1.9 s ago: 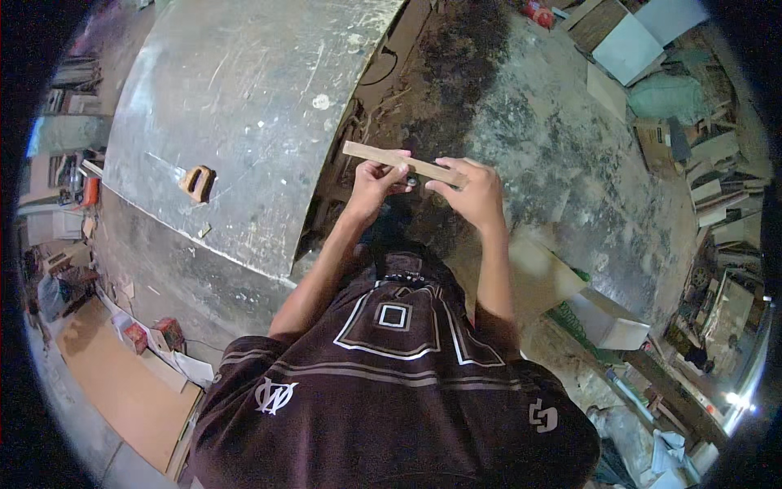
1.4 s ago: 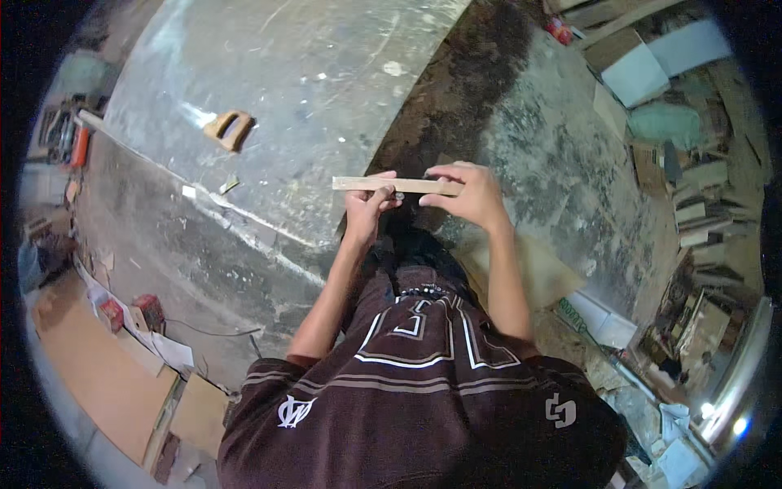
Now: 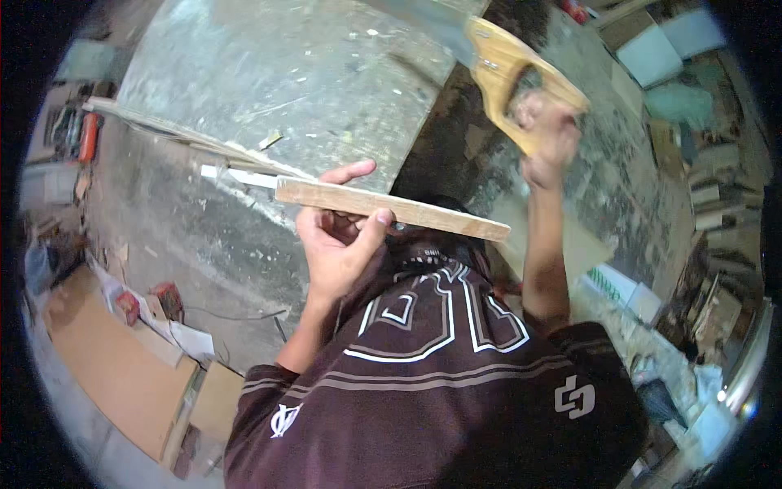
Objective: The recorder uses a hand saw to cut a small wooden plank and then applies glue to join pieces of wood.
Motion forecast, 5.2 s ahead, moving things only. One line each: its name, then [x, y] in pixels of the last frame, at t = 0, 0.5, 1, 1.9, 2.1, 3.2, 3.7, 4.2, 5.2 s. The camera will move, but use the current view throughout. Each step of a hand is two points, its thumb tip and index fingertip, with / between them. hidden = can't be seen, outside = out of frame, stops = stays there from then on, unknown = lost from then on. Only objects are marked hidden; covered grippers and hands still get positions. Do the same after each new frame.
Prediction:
narrow wooden strip: [397, 209] [496, 233] [492, 220] [456, 184] [449, 176] [441, 179] [433, 177] [423, 185] [428, 180]
hand saw with wooden handle: [483, 51] [628, 289] [578, 320] [524, 264] [511, 251] [422, 213] [416, 205] [411, 203] [408, 192]
left hand: [386, 206]/[363, 162] [486, 240]/[481, 210] [488, 230]/[484, 207] [453, 193]/[450, 173] [445, 184]/[446, 164] [410, 155]/[409, 150] [407, 156]/[391, 136] [396, 164]/[385, 143] [397, 166]/[396, 158]
right hand: [558, 108]/[532, 106] [617, 338]/[616, 320] [568, 370]/[568, 359] [510, 349]/[519, 336] [493, 342]/[502, 332] [393, 272]/[406, 262] [393, 249]/[394, 246] [390, 240]/[388, 243] [401, 215]/[393, 231]

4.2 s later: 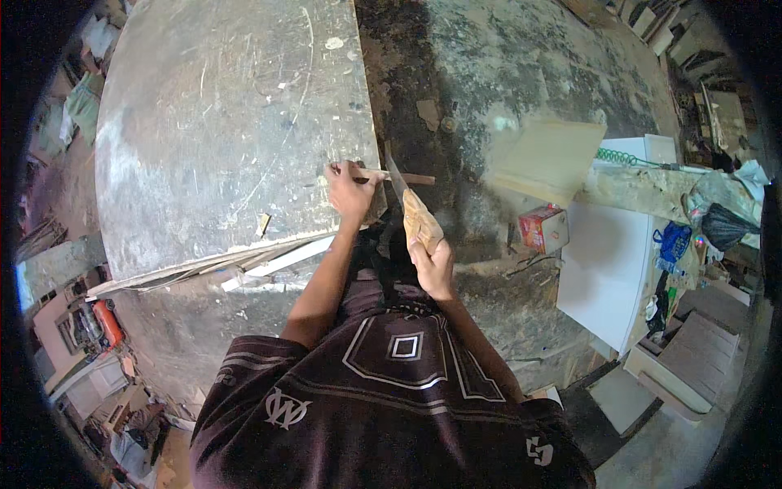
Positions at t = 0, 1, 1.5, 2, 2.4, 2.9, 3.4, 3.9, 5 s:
hand saw with wooden handle: [408, 199] [400, 192] [399, 193] [398, 193] [397, 193] [400, 185] [396, 188] [393, 188] [401, 186]
left hand: [375, 177]/[354, 166] [377, 178]/[372, 172] stops
right hand: [412, 240]/[413, 244] [406, 214]/[409, 232] [401, 216]/[403, 227] [404, 216]/[404, 232] [401, 217]/[404, 234] [401, 205]/[405, 221] [399, 214]/[401, 225] [396, 212]/[397, 224] [412, 214]/[410, 223]

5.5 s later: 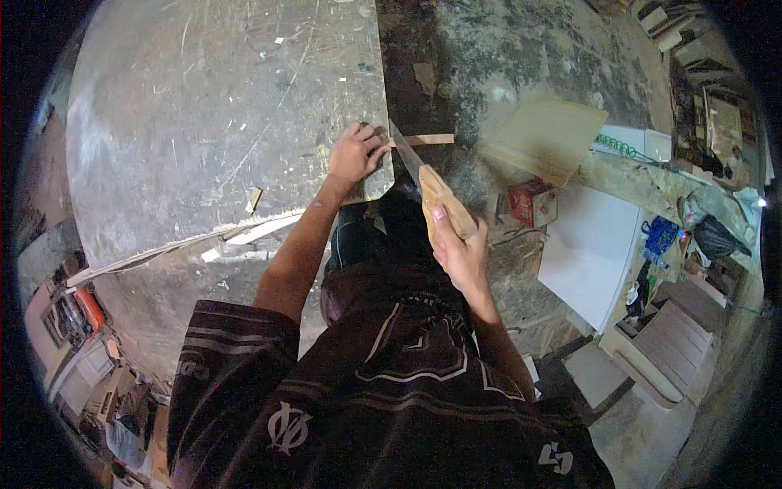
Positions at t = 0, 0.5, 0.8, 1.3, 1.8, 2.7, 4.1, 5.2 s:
hand saw with wooden handle: [425, 176] [424, 172] [422, 172] [423, 171] [422, 173] [411, 155] [409, 155] [415, 151]
left hand: [386, 149]/[383, 142] [386, 147]/[379, 136] [383, 143]/[375, 130] [376, 129]/[374, 109] [380, 122]/[373, 98] [379, 117]/[370, 89] stops
right hand: [437, 209]/[431, 218] [430, 197]/[429, 215] [430, 196]/[426, 215] [428, 203]/[426, 218] [429, 204]/[425, 219] [408, 178]/[413, 192] [408, 178]/[411, 193] [419, 176]/[419, 181]

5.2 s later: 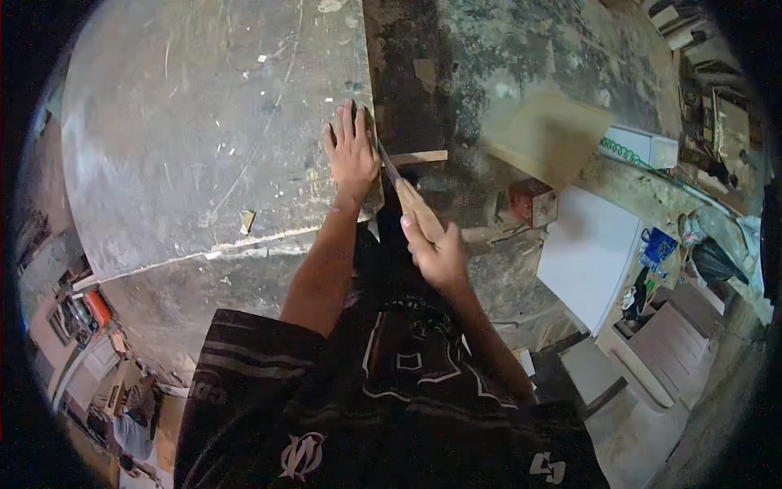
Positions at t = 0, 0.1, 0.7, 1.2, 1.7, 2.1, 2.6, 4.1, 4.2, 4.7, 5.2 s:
right hand: [404, 216]/[405, 217] [403, 210]/[402, 208] [400, 220]/[400, 225] [392, 227]/[396, 227] [401, 222]/[406, 220] [394, 222]/[397, 222] [395, 223]/[400, 219] [389, 212]/[392, 216] [391, 211]/[393, 215] [397, 207]/[397, 211] [400, 210]/[401, 215]

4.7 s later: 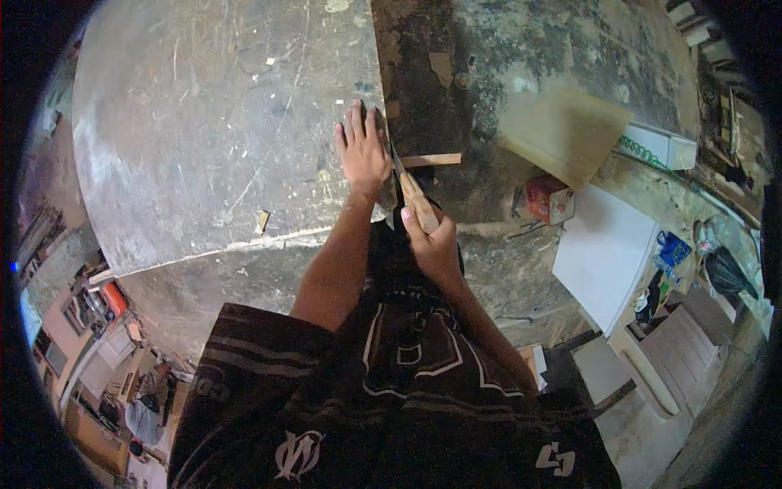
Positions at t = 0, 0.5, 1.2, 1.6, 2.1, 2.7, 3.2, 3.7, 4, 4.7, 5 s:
narrow wooden strip: [429, 160] [427, 157] [426, 155] [428, 154] [426, 154] [428, 153] [442, 157] [421, 180] [421, 173] [425, 170] [450, 177]
hand saw with wooden handle: [406, 181] [409, 186] [409, 202] [409, 198] [409, 201] [409, 198] [416, 164] [469, 139] [460, 156] [449, 175] [450, 183]
left hand: [382, 132]/[371, 108] [379, 130]/[369, 108] [378, 130]/[369, 106] [380, 127]/[370, 106] [380, 130]/[369, 109] [380, 129]/[370, 108] [386, 148]/[376, 138] [373, 159]/[372, 153] [373, 155]/[371, 155] [391, 181]/[382, 170] [410, 201]/[405, 192]
right hand: [407, 209]/[408, 213] [410, 213]/[411, 217] [406, 229]/[409, 227] [408, 226]/[410, 228] [406, 230]/[410, 232] [405, 228]/[408, 229] [409, 186]/[409, 186] [447, 160]/[459, 154] [440, 177]/[456, 164] [428, 179]/[435, 178] [434, 197]/[446, 194]

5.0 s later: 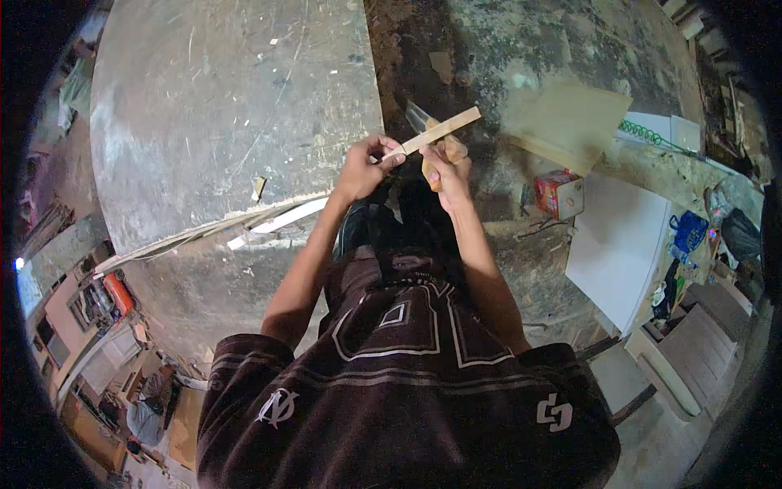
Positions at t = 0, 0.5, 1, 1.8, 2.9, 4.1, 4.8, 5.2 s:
narrow wooden strip: [437, 132] [461, 133] [473, 125] [495, 90] hidden hidden hidden outside
hand saw with wooden handle: [437, 136] [446, 127] [467, 121] [512, 102] hidden hidden hidden hidden
small wooden block: hidden hidden [408, 163] [473, 83] outside hidden hidden outside
left hand: [400, 159]/[395, 151] [417, 161]/[415, 164] [418, 166]/[416, 167] [491, 86]/[483, 91] outside outside unknown
right hand: [422, 150]/[434, 148] [436, 151]/[445, 142] [456, 143]/[476, 146] [488, 118]/[502, 107] outside outside unknown

